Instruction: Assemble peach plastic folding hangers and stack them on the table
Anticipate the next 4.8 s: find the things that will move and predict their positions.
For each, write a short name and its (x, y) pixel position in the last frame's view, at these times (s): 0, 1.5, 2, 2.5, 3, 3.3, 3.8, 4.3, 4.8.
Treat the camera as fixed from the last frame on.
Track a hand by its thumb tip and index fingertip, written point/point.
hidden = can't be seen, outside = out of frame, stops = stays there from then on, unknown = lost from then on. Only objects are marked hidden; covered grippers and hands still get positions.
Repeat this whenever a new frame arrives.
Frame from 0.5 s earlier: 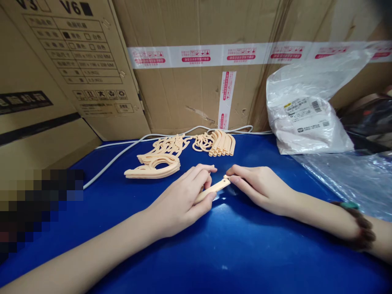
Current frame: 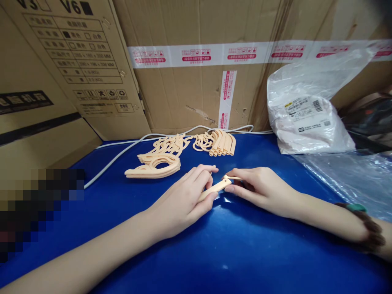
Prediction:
peach plastic folding hanger: (217, 186) (223, 190) (222, 188) (222, 187) (224, 190) (224, 191) (225, 193) stops
left hand: (215, 193)/(212, 195) (216, 198)/(225, 195) (215, 195)/(223, 194) (217, 196)/(223, 195) (217, 199)/(227, 194) (217, 198)/(223, 196) (218, 203)/(219, 204) stops
right hand: (226, 188)/(225, 186) (232, 193)/(223, 189) (228, 190)/(236, 199) (227, 190)/(238, 200) (230, 192)/(240, 199) (230, 193)/(231, 191) (232, 198)/(223, 188) (231, 199)/(226, 194) (230, 201)/(235, 202)

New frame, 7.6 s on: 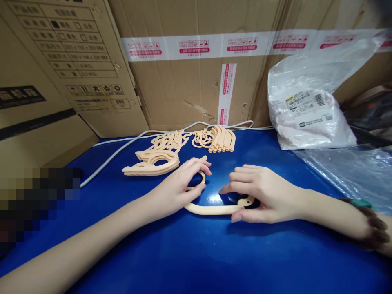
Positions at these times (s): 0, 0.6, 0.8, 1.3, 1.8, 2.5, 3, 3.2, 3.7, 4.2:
peach plastic folding hanger: (216, 209) (214, 208) (214, 208) (214, 208) (211, 208) (207, 216) (206, 219) (207, 220) (205, 222) (203, 220)
left hand: (204, 183)/(211, 178) (204, 183)/(212, 180) (203, 183)/(213, 181) (202, 186)/(213, 182) (202, 185)/(211, 181) (206, 186)/(213, 182) (208, 187)/(213, 183) (209, 190)/(213, 185) (211, 194)/(214, 187) (212, 195)/(214, 188)
right hand: (231, 223)/(223, 197) (227, 224)/(215, 188) (227, 223)/(214, 187) (225, 218)/(216, 185) (223, 199)/(228, 184) (228, 229)/(213, 214) (230, 226)/(209, 217) (231, 227)/(208, 219) (231, 229)/(209, 225) (230, 228)/(207, 226)

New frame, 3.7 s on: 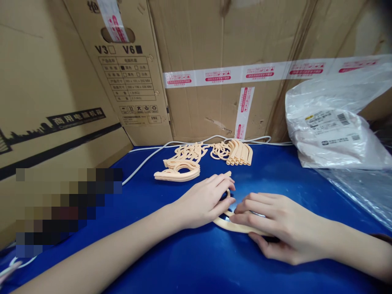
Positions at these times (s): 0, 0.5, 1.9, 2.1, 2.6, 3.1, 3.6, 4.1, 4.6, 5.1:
peach plastic folding hanger: (230, 224) (228, 222) (228, 212) (230, 207) (226, 202) (229, 208) (241, 211) (239, 204) (240, 200) (240, 191)
left hand: (234, 200)/(236, 195) (236, 202)/(237, 196) (234, 200)/(238, 192) (232, 197)/(240, 190) (224, 186)/(233, 185) (219, 186)/(234, 183) (222, 203)/(238, 183) (242, 226)/(239, 175) (241, 221)/(238, 182) (238, 210)/(235, 176)
right hand: (253, 233)/(233, 227) (252, 232)/(232, 227) (256, 220)/(230, 215) (254, 211)/(231, 209) (253, 202)/(232, 201) (250, 202)/(236, 197) (245, 206)/(236, 189) (249, 218)/(232, 193) (251, 186)/(245, 184) (252, 177)/(260, 192)

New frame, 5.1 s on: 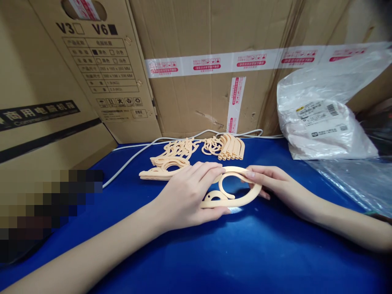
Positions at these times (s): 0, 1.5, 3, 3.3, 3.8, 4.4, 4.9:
peach plastic folding hanger: (230, 189) (169, 164) (170, 164) (170, 164) (170, 164) (170, 163) (166, 165)
left hand: (229, 211)/(225, 173) (165, 174)/(170, 152) (167, 174)/(172, 153) (167, 174)/(172, 153) (167, 174)/(172, 154) (167, 175)/(172, 153) (194, 171)/(195, 147)
right hand: (243, 173)/(252, 189) (239, 199)/(227, 184) stops

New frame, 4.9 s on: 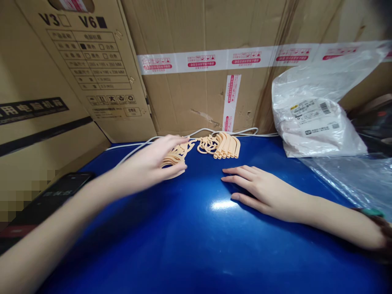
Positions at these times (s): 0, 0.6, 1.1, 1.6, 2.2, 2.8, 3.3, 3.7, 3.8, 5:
peach plastic hanger hook: hidden hidden hidden (203, 145) (207, 126) (233, 186) (234, 188) (230, 190) (231, 190) (219, 177)
left hand: (187, 170)/(188, 145) (212, 199)/(215, 177) (211, 198)/(214, 178) (210, 199)/(213, 177) (211, 198)/(213, 177) (211, 190)/(214, 164) (223, 209)/(220, 204) (227, 219)/(220, 205) (225, 216)/(221, 206) (214, 195)/(210, 194)
right hand: (233, 197)/(222, 182) (231, 194)/(223, 177) (210, 147)/(214, 148) (204, 146)/(208, 149) (211, 125)/(213, 134) (237, 177)/(233, 179) (236, 179)/(232, 179) (237, 180)/(227, 175) (239, 179)/(227, 176) (240, 162)/(236, 156)

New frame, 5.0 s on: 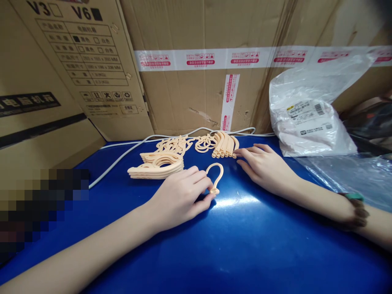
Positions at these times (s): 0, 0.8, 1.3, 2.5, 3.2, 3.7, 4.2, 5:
peach plastic hanger hook: (219, 176) (218, 173) (217, 170) (236, 166) (232, 171) (233, 173) (228, 180) (229, 181)
curved peach plastic hanger arm: (236, 146) (239, 183) (219, 189) (221, 194) (207, 196) (205, 190) stops
left hand: (214, 193)/(210, 193) (212, 191)/(209, 191) (212, 188)/(208, 188) (221, 209)/(223, 203) (215, 197)/(206, 197) (208, 192)/(203, 196) (211, 192)/(205, 201) (210, 194)/(204, 201)
right hand: (239, 161)/(235, 155) (240, 167)/(232, 166) (232, 189)/(222, 187) (232, 170)/(228, 165) (227, 179)/(224, 174) (230, 186)/(229, 188) (227, 188)/(225, 182) (225, 190)/(221, 193)

